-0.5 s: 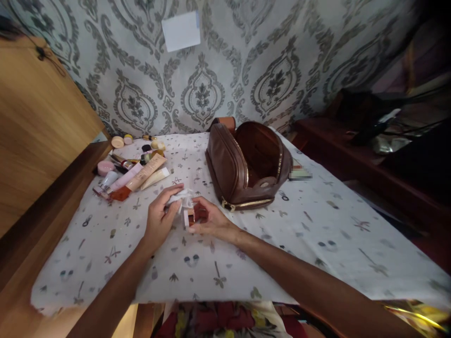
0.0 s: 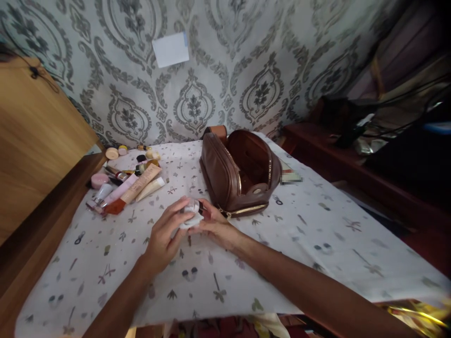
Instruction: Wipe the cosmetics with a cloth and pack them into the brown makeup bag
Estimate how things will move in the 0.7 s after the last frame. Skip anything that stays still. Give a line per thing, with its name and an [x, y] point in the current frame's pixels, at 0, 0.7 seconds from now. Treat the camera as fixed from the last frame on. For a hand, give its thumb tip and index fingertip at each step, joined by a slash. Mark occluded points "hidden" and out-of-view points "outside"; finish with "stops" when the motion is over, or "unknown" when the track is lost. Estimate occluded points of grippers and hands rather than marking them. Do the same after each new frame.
white wiping cloth: [190, 217] [167, 208]
round pale pink compact: [197, 210] [186, 209]
left hand: [185, 225]/[195, 216] [167, 202]/[170, 197]
right hand: [192, 226]/[192, 203] [200, 209]/[187, 203]

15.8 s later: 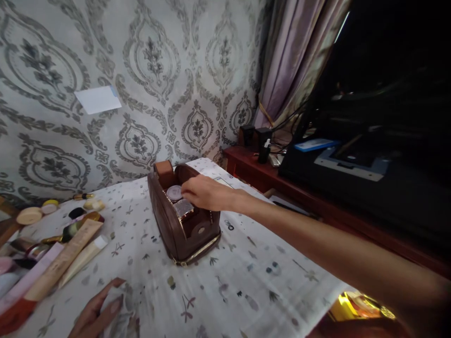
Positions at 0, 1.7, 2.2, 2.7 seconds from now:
right hand: [186, 195]/[186, 202] [201, 197]/[219, 216] unknown

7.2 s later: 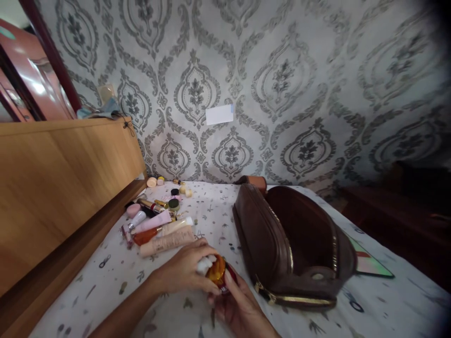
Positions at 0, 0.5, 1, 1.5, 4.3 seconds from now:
white wiping cloth: [205, 265] [212, 267] [218, 282] [204, 267] [204, 285]
red jar with gold lid: [220, 272] [223, 282] [226, 292] [221, 280] [221, 284]
left hand: [226, 291]/[223, 257] [212, 255]/[226, 259] [210, 271]/[217, 257] [199, 254]/[209, 248] [205, 259]/[209, 258]
right hand: [222, 270]/[211, 264] [224, 277]/[215, 275] [233, 269]/[203, 278] [226, 283]/[214, 267] [205, 301]/[217, 267]

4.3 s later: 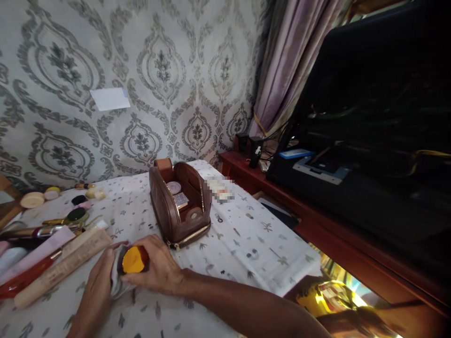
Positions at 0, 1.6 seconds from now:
red jar with gold lid: [134, 260] [155, 208]
left hand: [116, 249]/[123, 245] [134, 248]/[134, 249]
right hand: [118, 284]/[128, 249] [158, 212]/[157, 190]

